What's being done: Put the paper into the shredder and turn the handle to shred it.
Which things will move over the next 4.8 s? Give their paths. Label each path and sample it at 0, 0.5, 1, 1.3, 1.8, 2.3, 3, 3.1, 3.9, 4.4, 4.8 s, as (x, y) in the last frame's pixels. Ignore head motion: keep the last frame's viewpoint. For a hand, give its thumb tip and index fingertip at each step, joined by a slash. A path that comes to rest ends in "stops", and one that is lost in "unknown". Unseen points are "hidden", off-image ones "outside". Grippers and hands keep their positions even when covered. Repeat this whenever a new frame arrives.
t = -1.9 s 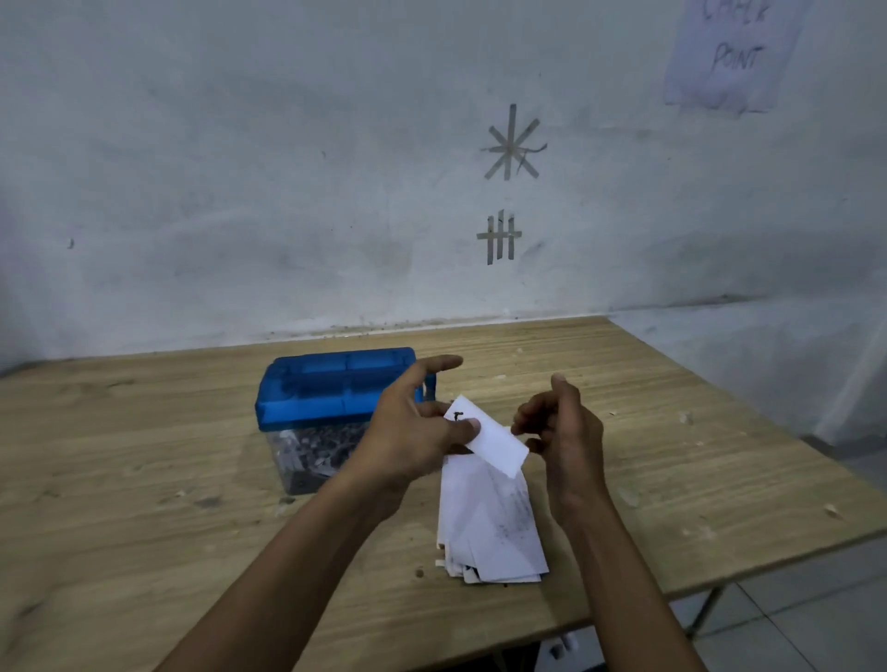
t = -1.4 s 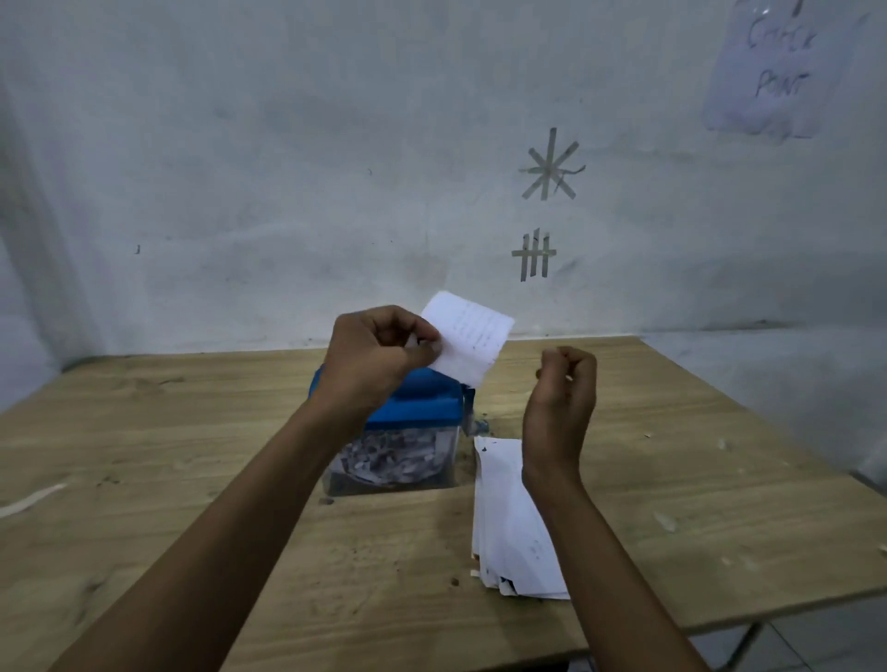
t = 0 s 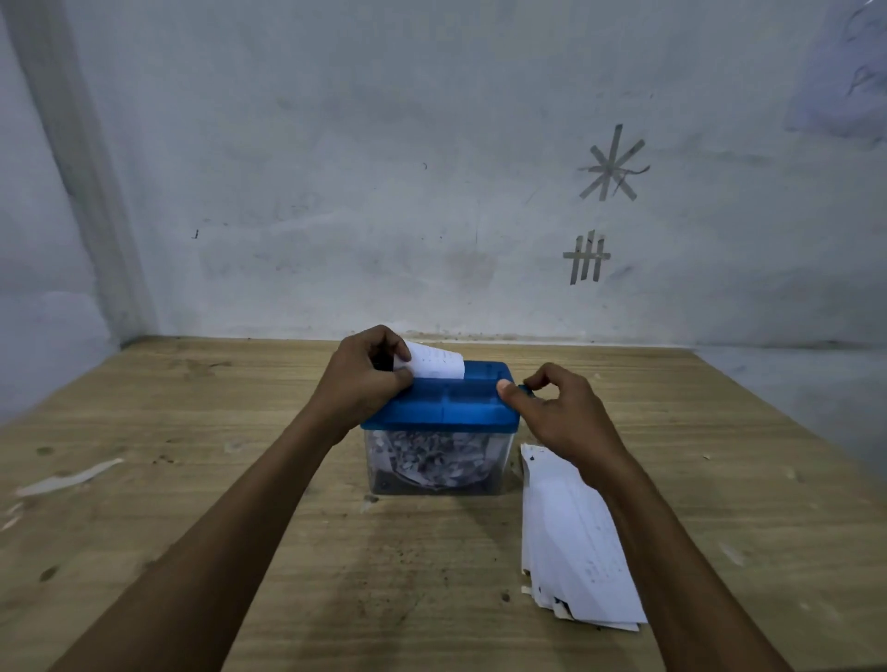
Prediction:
narrow white paper strip: (432, 363) (429, 359) (436, 350) (441, 352) (436, 322) stops
left hand: (406, 375)/(406, 363) (420, 369)/(400, 333) (454, 376)/(401, 321) (459, 381)/(401, 323) (473, 399)/(404, 321) (474, 392)/(398, 321) (473, 396)/(427, 353) stops
right hand: (502, 378)/(524, 394) (526, 395)/(517, 396) (517, 341)/(526, 385) (507, 375)/(511, 413) (533, 383)/(515, 392) (524, 376)/(530, 383) (497, 362)/(530, 388) (521, 348)/(545, 390) (520, 405)/(509, 439) (534, 336)/(531, 357) (508, 387)/(501, 397)

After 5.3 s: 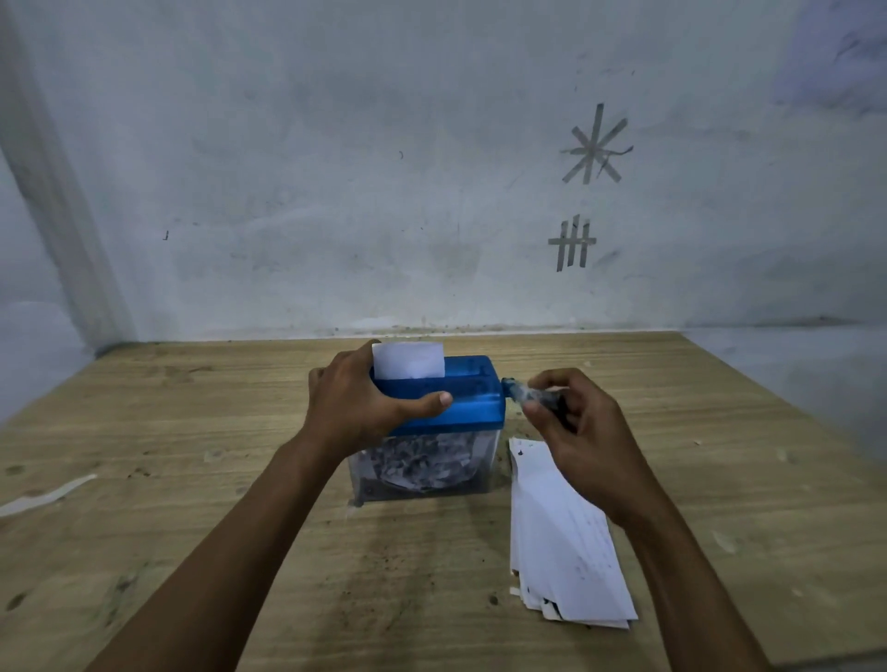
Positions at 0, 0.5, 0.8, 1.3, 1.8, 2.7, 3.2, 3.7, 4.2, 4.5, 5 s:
white paper slip with stained corner: (568, 535) (568, 535) (568, 535) (568, 535) (568, 535) (568, 535) (577, 522) (601, 452) (561, 370) (485, 277) (409, 316)
left hand: (448, 392)/(397, 369) (446, 393)/(403, 371) (449, 391)/(402, 368) (445, 397)/(404, 365) (446, 395)/(405, 362) (602, 583)/(587, 505) (549, 541)/(583, 520) (574, 429)/(577, 425) (512, 322)/(520, 348) (456, 325)/(471, 273) (396, 334)/(400, 325)
right hand: (523, 406)/(523, 399) (499, 333)/(500, 359) (504, 406)/(499, 419) (523, 341)/(515, 386) (504, 422)/(511, 433) (632, 442)/(628, 476) (626, 450)/(624, 485) (634, 432)/(626, 471) (617, 374)/(599, 415) (575, 357)/(559, 388) (483, 382)/(492, 384)

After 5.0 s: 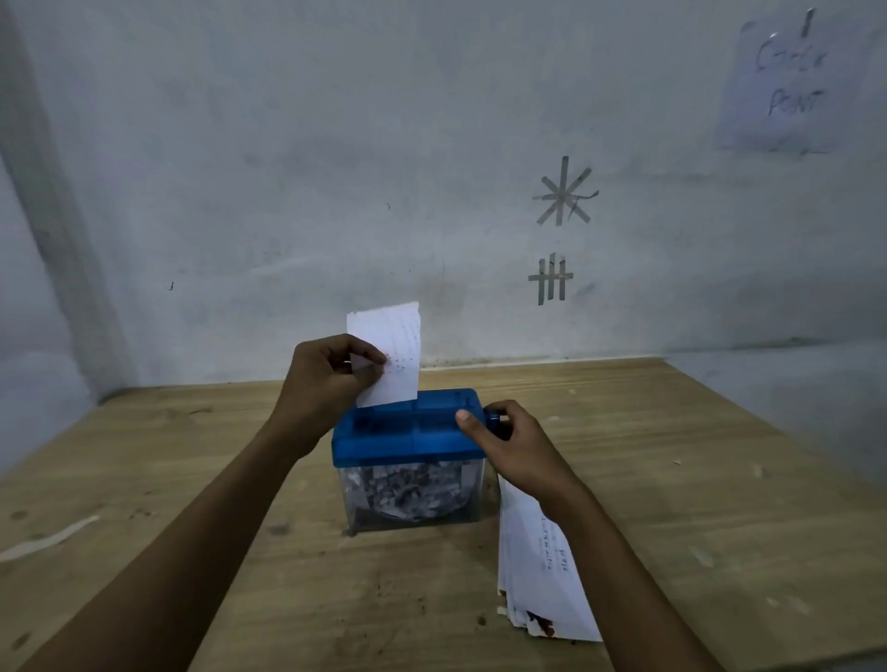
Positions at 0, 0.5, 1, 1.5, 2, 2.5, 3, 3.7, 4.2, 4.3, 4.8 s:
white paper slip with stained corner: (388, 353) (394, 385) (395, 387) (384, 391) (386, 381) (385, 365) stops
left hand: (381, 370)/(384, 361) (389, 388)/(368, 395) (396, 398)/(372, 394) (425, 410)/(363, 361) (426, 413)/(366, 364) (443, 419)/(372, 359) (440, 422)/(374, 355) (440, 414)/(365, 357) (439, 424)/(372, 356) (438, 425)/(374, 361) (439, 417)/(377, 379)
right hand: (461, 410)/(473, 413) (464, 413)/(464, 426) (458, 417)/(490, 424) (462, 379)/(487, 408) (473, 373)/(484, 389) (505, 441)/(495, 477) (486, 342)/(490, 378) (501, 446)/(491, 472) (496, 389)/(494, 397) (489, 359)/(490, 389) (494, 440)/(485, 457)

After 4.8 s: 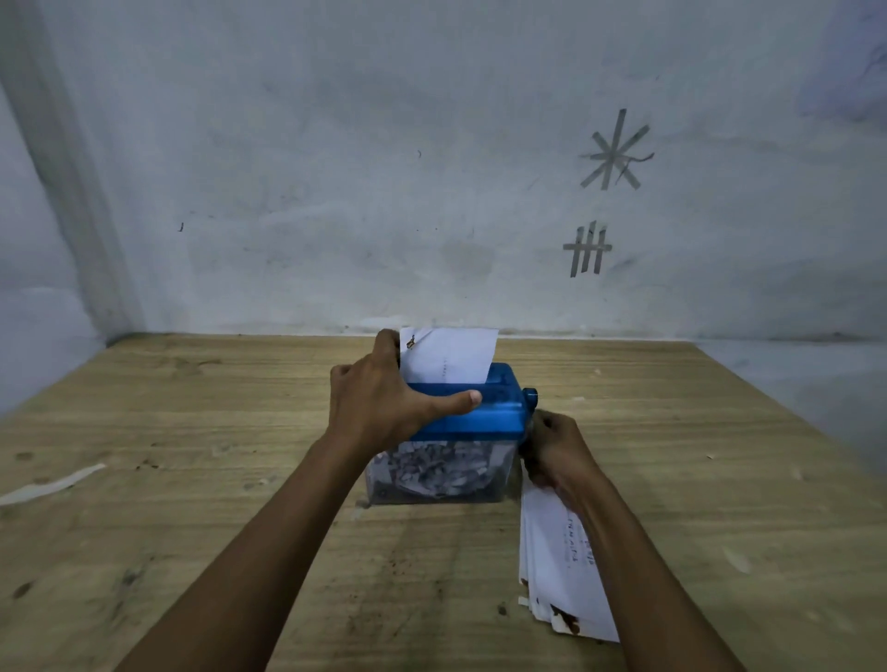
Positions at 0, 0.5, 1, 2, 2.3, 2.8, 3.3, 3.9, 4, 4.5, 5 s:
blue hand-crank paper shredder: (448, 435) (451, 440) (454, 432) (463, 435) stops
white paper slip with handwriting: (565, 557) (565, 557) (565, 557) (565, 557) (565, 557) (565, 557) (565, 557) (595, 510) (595, 493) (566, 416) (473, 342)
left hand: (475, 393)/(407, 345) (476, 396)/(421, 362) (478, 400)/(428, 371) (476, 402)/(432, 369) (478, 396)/(433, 366) (474, 390)/(428, 362) (591, 561)/(576, 521) (596, 522)/(588, 531) (593, 491)/(593, 497) (551, 415)/(556, 377) (465, 348)/(467, 338)
right hand: (526, 420)/(515, 437) (551, 397)/(545, 397) (516, 372)/(513, 388) (549, 333)/(543, 386) (535, 329)/(532, 365) (533, 413)/(530, 444) (641, 452)/(633, 481) (637, 457)/(630, 490) (642, 458)/(632, 491) (635, 447)/(622, 481) (542, 385)/(525, 394)

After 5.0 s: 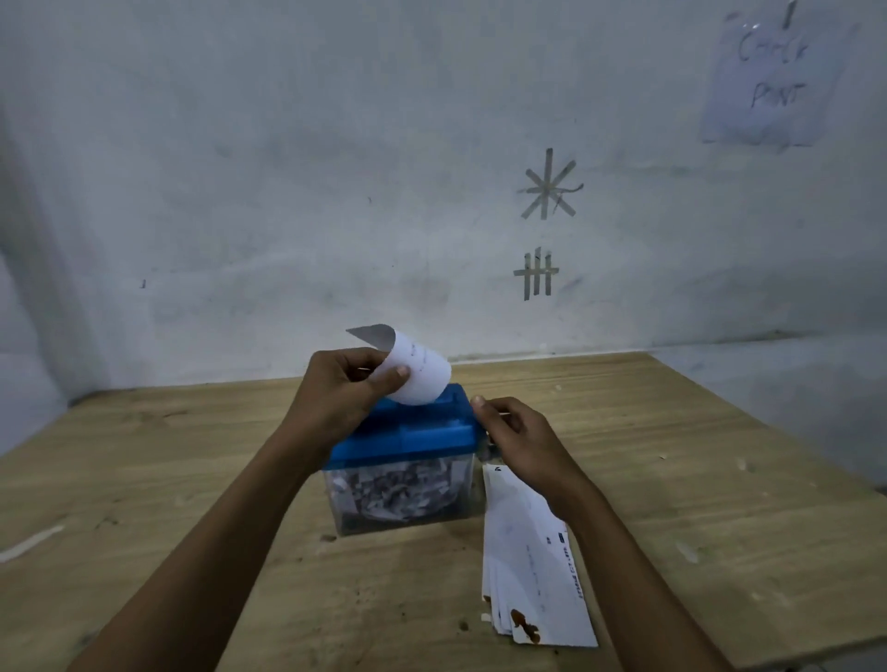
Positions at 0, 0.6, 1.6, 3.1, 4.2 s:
white paper slip with handwriting: (412, 366) (383, 371) (389, 375) (380, 379) (381, 373)
left hand: (404, 372)/(406, 363) (373, 379)/(363, 374) (382, 396)/(372, 378) (391, 394)/(371, 377) (421, 418)/(375, 393)
right hand: (477, 399)/(469, 410) (449, 411)/(458, 418) (449, 412)/(456, 419) (481, 382)/(476, 399) (487, 397)/(500, 445)

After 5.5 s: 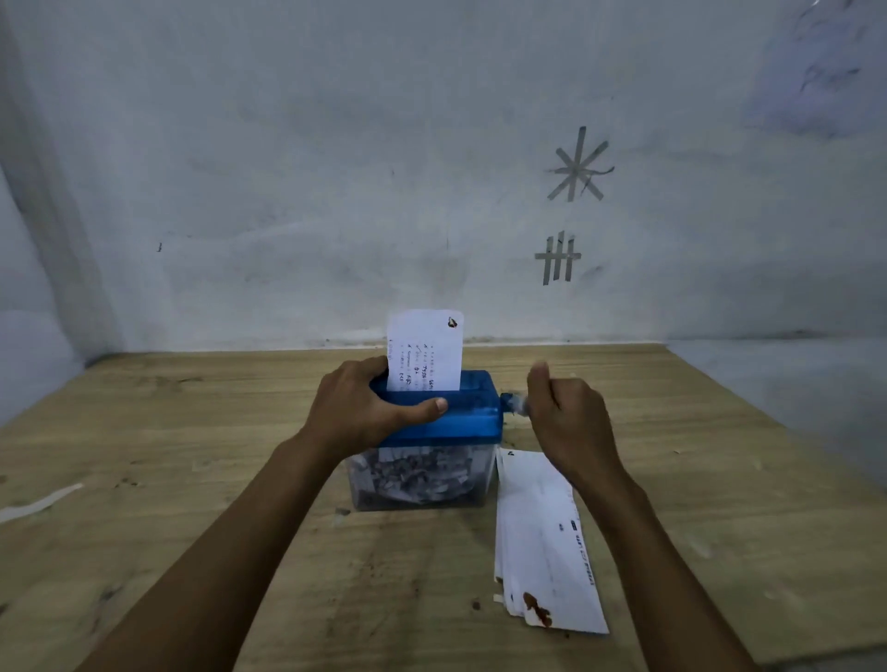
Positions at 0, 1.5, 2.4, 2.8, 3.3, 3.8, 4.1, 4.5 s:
left hand: (447, 402)/(413, 371) (447, 407)/(413, 367) (448, 409)/(419, 373) (449, 411)/(419, 371) (445, 419)/(425, 369) (450, 412)/(419, 368) (445, 410)/(417, 365) (473, 453)/(470, 418)
right hand: (536, 361)/(530, 419) (524, 420)/(516, 458) (497, 392)/(493, 399) (526, 419)/(514, 454) (525, 316)/(513, 343) (513, 426)/(504, 442) (517, 423)/(506, 459) (581, 459)/(579, 477)

